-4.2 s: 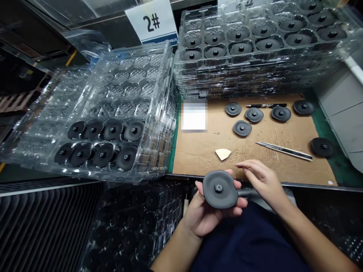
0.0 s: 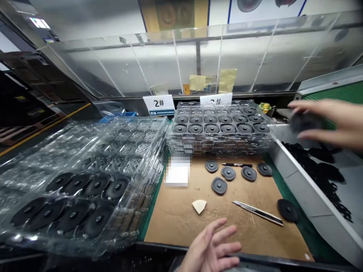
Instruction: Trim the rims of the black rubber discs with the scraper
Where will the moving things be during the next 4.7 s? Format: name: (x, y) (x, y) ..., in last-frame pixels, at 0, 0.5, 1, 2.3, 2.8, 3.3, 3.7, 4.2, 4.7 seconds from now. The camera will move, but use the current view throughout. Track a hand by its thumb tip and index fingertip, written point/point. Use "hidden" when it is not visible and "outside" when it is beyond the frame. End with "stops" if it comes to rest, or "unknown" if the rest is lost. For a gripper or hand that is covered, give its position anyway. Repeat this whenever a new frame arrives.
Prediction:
cream wedge-shaped scraper: (199, 206) (199, 206) (199, 206) (185, 231) (206, 231) (193, 224) (213, 241) (175, 235) (187, 253)
black rubber disc: (305, 123) (215, 232) (187, 254) (195, 251) (213, 264) (202, 254) (188, 253) (181, 257) (196, 263)
left hand: (211, 227)/(226, 221) (207, 213)/(221, 208) (172, 247)/(195, 234) (198, 268)/(202, 223) outside/(218, 245) (196, 255)/(207, 238) (176, 255)/(193, 228) (187, 258)/(189, 226) (196, 270)/(205, 240)
right hand: (300, 120)/(292, 121) (220, 256)/(232, 214) (201, 268)/(198, 213) (201, 262)/(190, 247) (214, 252)/(201, 247) (207, 231)/(197, 226) (214, 228)/(209, 223) (183, 259)/(173, 245) (204, 256)/(189, 251)

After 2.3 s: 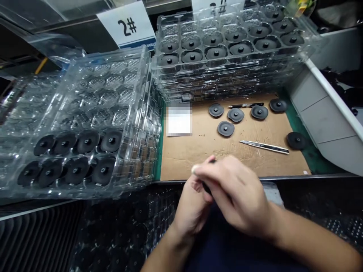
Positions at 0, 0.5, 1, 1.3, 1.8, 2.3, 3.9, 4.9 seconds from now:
cream wedge-shaped scraper: (196, 169) (218, 166) (203, 163) (222, 174) (185, 174) (200, 187) (195, 179) (182, 182)
black rubber disc: (208, 184) (230, 191) (216, 185) (200, 186) (194, 189) (211, 193) (210, 193) hidden
left hand: (215, 197)/(212, 161) (231, 200)/(232, 176) (211, 187)/(218, 172) (189, 190)/(202, 166) (200, 190)/(197, 165) (214, 199)/(217, 174) (205, 196)/(212, 174) unknown
right hand: (217, 192)/(203, 182) (233, 183)/(216, 180) (221, 166)/(207, 163) (222, 164)/(217, 162) (197, 192)/(184, 183) (221, 187)/(203, 185) (218, 177)/(205, 175) (200, 196)/(184, 187)

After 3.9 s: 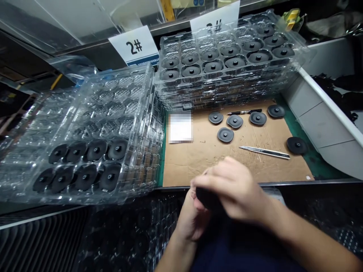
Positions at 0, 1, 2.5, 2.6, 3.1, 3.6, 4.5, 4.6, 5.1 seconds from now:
cream wedge-shaped scraper: (193, 184) (181, 187) (227, 215) (237, 184) (230, 198) (201, 204) (191, 199) (197, 185) (213, 161)
black rubber disc: (208, 197) hidden (194, 192) (199, 192) (194, 182) (199, 189) (206, 186) (209, 200) (199, 198)
right hand: (214, 181)/(202, 180) (197, 200)/(183, 191) (226, 205)/(217, 203) (236, 183)/(228, 174) (232, 195)/(224, 191) (203, 200)/(190, 198) (206, 200)/(193, 195) (206, 180)/(197, 180) (222, 178)/(213, 176)

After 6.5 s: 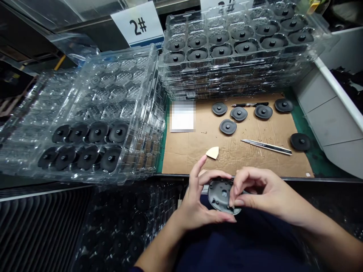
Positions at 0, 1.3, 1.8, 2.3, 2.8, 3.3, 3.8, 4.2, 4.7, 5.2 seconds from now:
cream wedge-shaped scraper: (213, 153) (213, 153) (213, 153) (213, 153) (213, 153) (213, 153) (213, 153) (204, 159) (178, 176) (200, 187)
black rubber disc: (223, 196) (125, 107) stops
black rubber disc: hidden hidden hidden hidden outside (249, 175) (178, 187) (167, 187) (184, 184) (207, 177)
left hand: (237, 231)/(205, 158) (104, 113)/(100, 109) (188, 165)/(193, 153) (197, 154)/(197, 145) (197, 151)/(196, 145) (242, 181)/(236, 152) (165, 197)/(177, 170) (155, 198)/(166, 171) (186, 183)/(187, 161) (216, 187)/(220, 169)
right hand: (235, 204)/(236, 196) (234, 159)/(230, 160) (258, 139)/(248, 138) outside outside (254, 165)/(237, 161) (210, 163)/(208, 163) (204, 166)/(200, 164) (182, 188)/(168, 183) (217, 182)/(201, 182)

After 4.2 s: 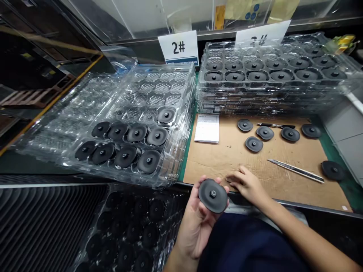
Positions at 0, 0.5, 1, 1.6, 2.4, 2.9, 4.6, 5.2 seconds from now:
cream wedge-shaped scraper: (236, 170) (230, 186) (259, 200) (275, 182) (294, 192) (262, 162) (268, 207) (251, 183)
black rubber disc: (213, 195) (231, 195) (257, 191) (283, 189) (269, 187) (262, 181) (264, 193) hidden
left hand: (206, 205)/(206, 179) (237, 193)/(228, 171) (274, 203)/(264, 184) (281, 193)/(268, 168) (266, 184)/(262, 172) (262, 182)/(252, 165) (276, 210)/(250, 172) unknown
right hand: (232, 179)/(228, 177) (240, 198)/(227, 191) (281, 197)/(261, 195) (279, 179)/(268, 174) (282, 180)/(265, 179) (279, 174)/(267, 167) (288, 218)/(268, 201) (266, 189)/(249, 185)

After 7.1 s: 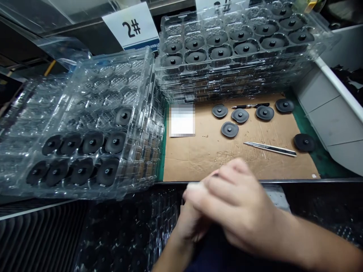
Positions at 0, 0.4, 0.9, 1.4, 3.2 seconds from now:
cream wedge-shaped scraper: (195, 187) (202, 158) (203, 157) (203, 157) hidden
black rubber disc: hidden (208, 195) (212, 183) (218, 188) (131, 264)
right hand: (209, 191)/(194, 185) (206, 153)/(200, 151) (226, 181)/(217, 179) (225, 195)/(220, 190) (204, 166)/(200, 160)

